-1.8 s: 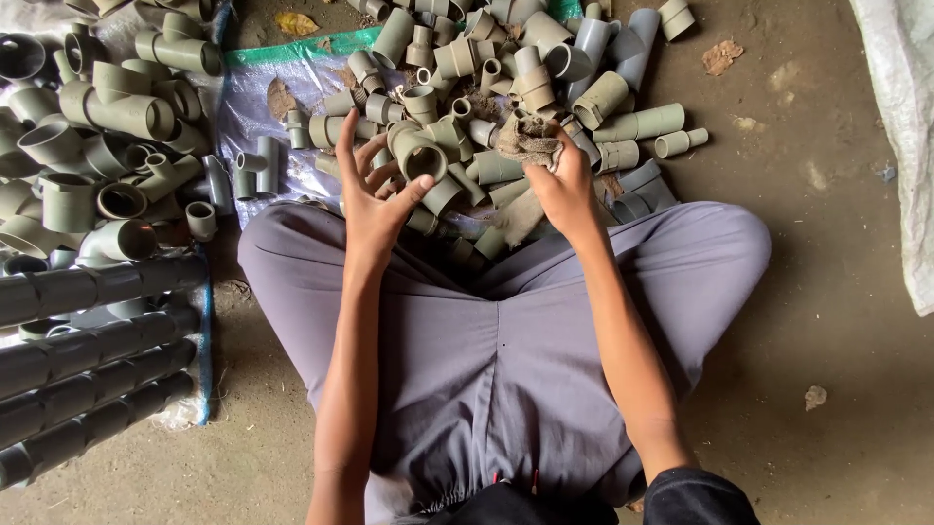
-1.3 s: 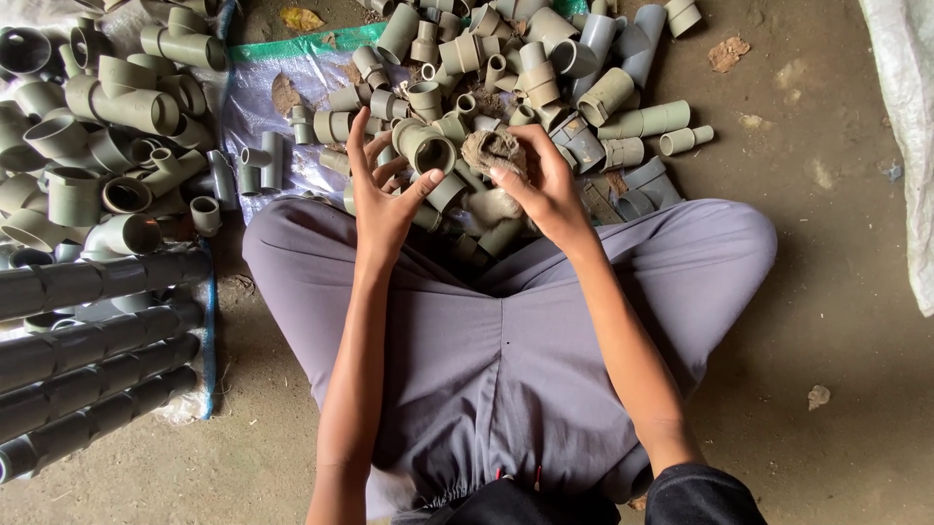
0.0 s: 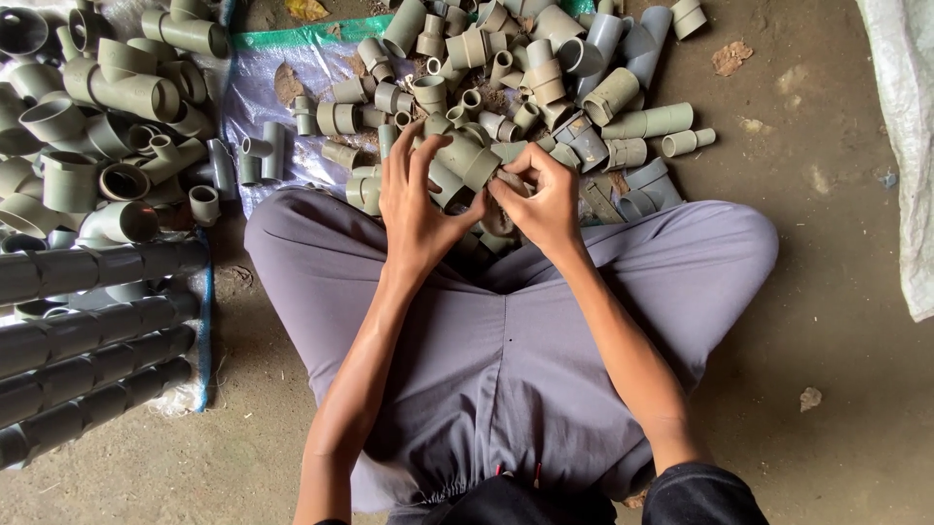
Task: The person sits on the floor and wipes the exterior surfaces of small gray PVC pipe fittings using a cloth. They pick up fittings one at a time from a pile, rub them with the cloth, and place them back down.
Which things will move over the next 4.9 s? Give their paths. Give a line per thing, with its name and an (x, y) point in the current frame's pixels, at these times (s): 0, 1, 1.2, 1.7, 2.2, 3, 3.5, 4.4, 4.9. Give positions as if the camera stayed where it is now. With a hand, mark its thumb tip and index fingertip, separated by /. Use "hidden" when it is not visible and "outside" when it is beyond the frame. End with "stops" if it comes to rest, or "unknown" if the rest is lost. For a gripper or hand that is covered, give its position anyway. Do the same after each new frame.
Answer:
beige wiping cloth: (505, 201) (502, 228) (496, 232) (492, 273) (474, 323) (492, 251) (511, 230) stops
gray PVC tee fitting: (463, 155) (466, 152) (472, 160) (464, 217) (457, 263) (481, 181) (486, 163) (483, 169) (484, 172)
left hand: (486, 192)/(447, 136) (478, 202)/(416, 122) (479, 209)/(439, 135) (464, 274)/(428, 193) (450, 309)/(417, 234) (465, 238)/(442, 149) (420, 153)/(437, 117) (411, 175)/(468, 191) (413, 177)/(478, 207)
right hand: (495, 180)/(509, 175) (491, 173)/(514, 134) (485, 172)/(511, 129) (496, 229)/(517, 177) (463, 293)/(499, 197) (509, 208)/(517, 139) (523, 192)/(504, 122) (528, 191)/(501, 135) (527, 186)/(506, 132)

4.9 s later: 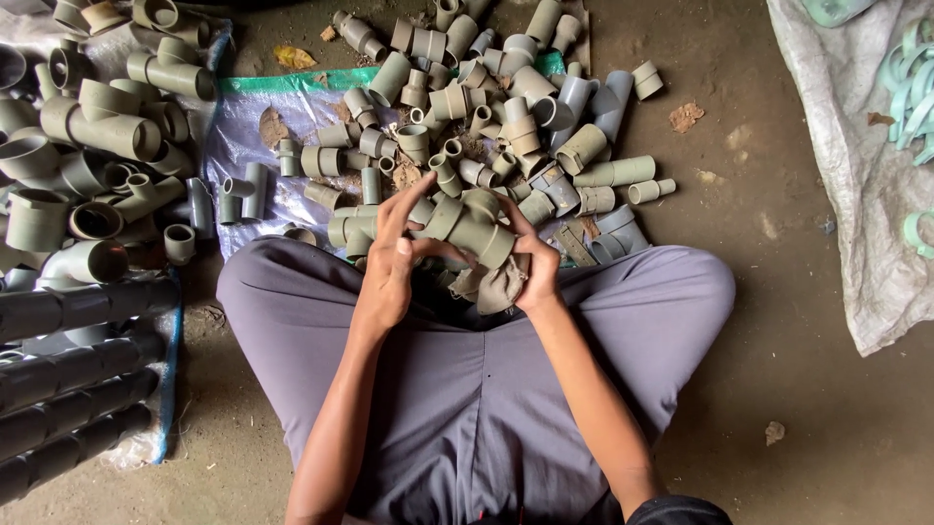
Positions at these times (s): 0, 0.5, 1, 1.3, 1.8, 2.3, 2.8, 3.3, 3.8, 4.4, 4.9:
beige wiping cloth: (498, 286) (496, 294) (507, 297) (520, 299) (516, 290) (515, 261) (586, 206) (493, 222) (502, 216) (560, 197) (492, 209)
gray PVC tee fitting: (470, 229) (465, 244) (468, 258) (466, 274) (466, 258) (462, 223) (424, 197) (443, 229) (432, 229) (442, 230) (404, 204)
left hand: (406, 240)/(465, 264) (403, 238)/(457, 234) (436, 248)/(461, 253) (461, 277)/(463, 267) (456, 262)/(457, 259) (432, 240)/(398, 193) (400, 218)/(344, 175) (463, 247)/(422, 205) (436, 248)/(416, 203) (444, 252)/(410, 211) (392, 221)/(338, 193)
right hand: (509, 240)/(489, 189) (511, 255)/(474, 201) (514, 263)/(466, 203) (511, 283)/(461, 221) (514, 264)/(476, 206) (509, 231)/(514, 212) (602, 199)/(618, 171) (495, 239)/(484, 220) (500, 238)/(466, 219) (522, 240)/(478, 215) (512, 235)/(507, 188)

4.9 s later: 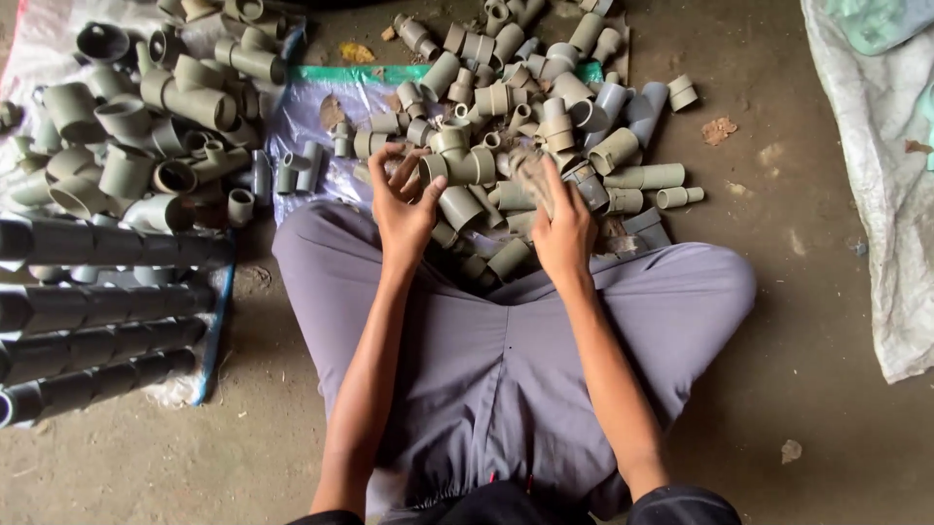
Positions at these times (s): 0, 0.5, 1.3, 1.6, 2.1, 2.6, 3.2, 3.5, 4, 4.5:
beige wiping cloth: (531, 178) (520, 226) (594, 187) (590, 191) (590, 194) (596, 187) (596, 187) (590, 187) (571, 196) (575, 197)
gray PVC tee fitting: (455, 163) (501, 189) (487, 148) (484, 156) (487, 166) (494, 163) (481, 176) (475, 169) (142, 115) (53, 124)
left hand: (443, 177)/(400, 149) (473, 186)/(469, 180) (465, 138)/(467, 150) (461, 147)/(457, 158) (468, 152)/(455, 162) (485, 149)/(457, 147) (464, 166)/(441, 157) (465, 165)/(438, 148) (136, 139)/(143, 132) (295, 161)/(298, 144)
right hand: (547, 205)/(547, 158) (551, 208)/(554, 189) (627, 182)/(609, 172) (622, 183)/(608, 173) (620, 183)/(608, 173) (625, 171)/(622, 170) (620, 178)/(620, 173) (617, 180)/(605, 167) (598, 182)/(589, 166) (599, 183)/(591, 169)

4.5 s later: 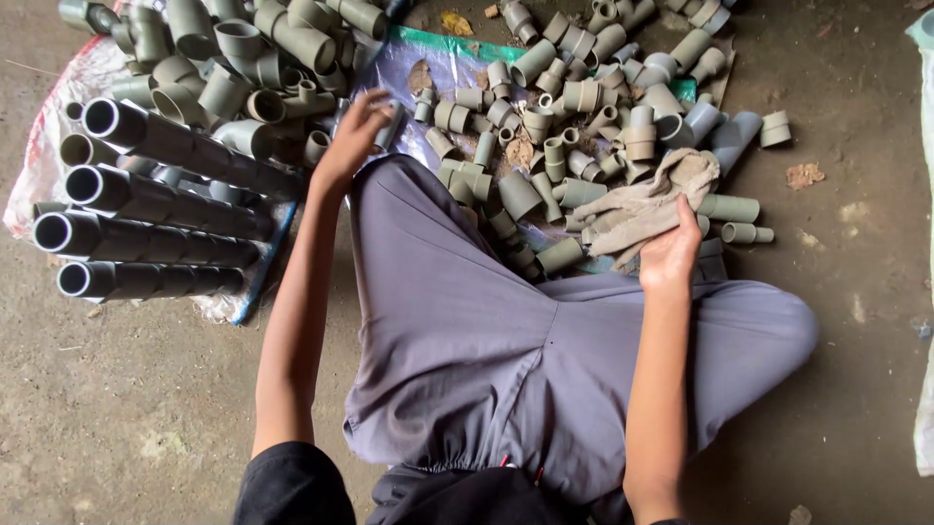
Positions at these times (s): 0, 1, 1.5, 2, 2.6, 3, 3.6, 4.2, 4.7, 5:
beige wiping cloth: (649, 204) (648, 200) (638, 199) (644, 201) (666, 196) (626, 197) (620, 205) (609, 188) (626, 201) (632, 202)
gray PVC reducer coupling: (518, 194) (518, 194) (544, 172) (561, 176) (581, 148) (569, 154) (583, 174) (571, 165) (585, 174) (590, 173)
left hand: (389, 109)/(394, 95) (526, 211)/(527, 145) (545, 179)/(529, 121) (567, 178)/(545, 124) (579, 157)/(555, 98) (572, 178)/(527, 121) (596, 205)/(572, 151) (588, 182)/(547, 143) (602, 204)/(579, 149) (580, 165)/(562, 99)
right hand: (680, 194)/(672, 180) (671, 196)/(675, 192) (666, 201)/(671, 194) (674, 191)/(672, 186) (688, 195)/(705, 188) (627, 203)/(650, 184) (602, 196)/(604, 204) (600, 189)/(615, 163) (609, 191)/(617, 186) (619, 193)/(626, 184)

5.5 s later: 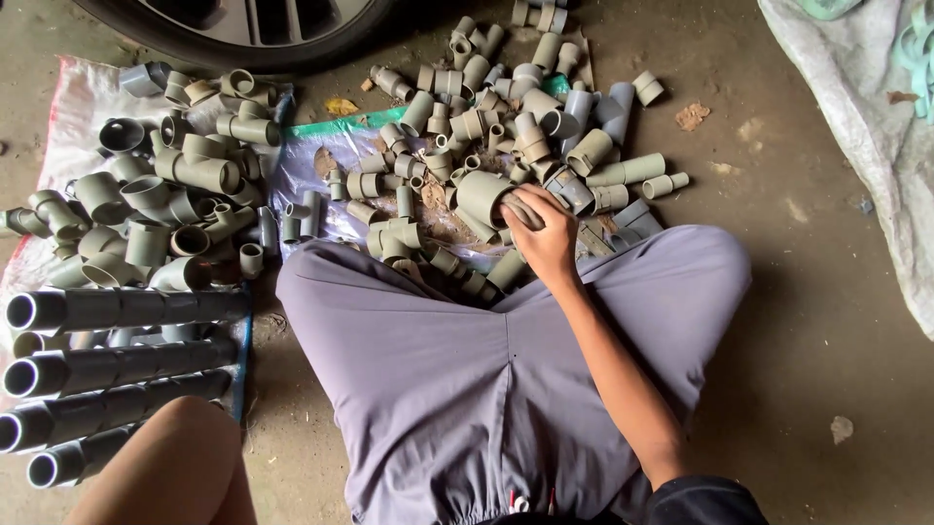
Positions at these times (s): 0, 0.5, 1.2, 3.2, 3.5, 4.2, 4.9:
beige wiping cloth: (522, 211) (522, 215) (513, 211) (516, 205) (534, 206) (526, 199) (533, 191)
right hand: (506, 206)/(511, 194) (503, 209)/(508, 197) (499, 208)/(504, 194) (499, 201)/(505, 187) (519, 196)/(519, 182) (514, 191)/(511, 175) (531, 175)/(528, 164)

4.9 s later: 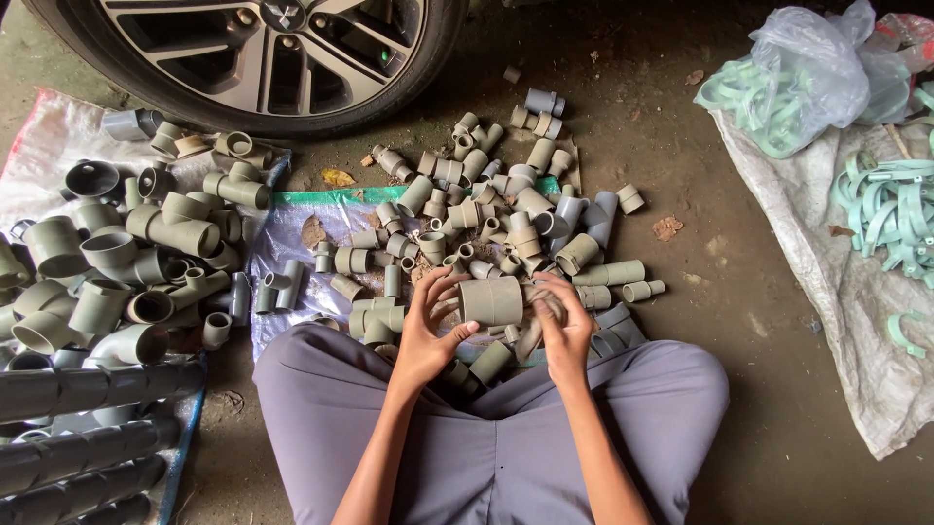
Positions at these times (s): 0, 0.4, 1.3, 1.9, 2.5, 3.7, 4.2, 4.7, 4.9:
beige wiping cloth: (540, 314) (550, 302) (509, 296) (497, 297) (506, 294) (517, 326) (512, 325) (528, 307) (518, 311)
gray PVC reducer coupling: (489, 300) (480, 295) (474, 312) (466, 306) (472, 313) (501, 327) (480, 333) (482, 320) (472, 317)
left hand: (480, 324)/(449, 267) (482, 323)/(459, 281) (494, 329)/(468, 298) (486, 326)/(449, 285) (496, 332)/(467, 281) (507, 347)/(485, 300) (500, 352)/(471, 297) (498, 344)/(470, 291) (492, 338)/(458, 286)
right hand: (539, 298)/(537, 287) (566, 300)/(580, 288) (512, 320)/(496, 302) (510, 308)/(497, 297) (502, 322)/(487, 297) (535, 303)/(529, 282) (516, 319)/(513, 298) stops

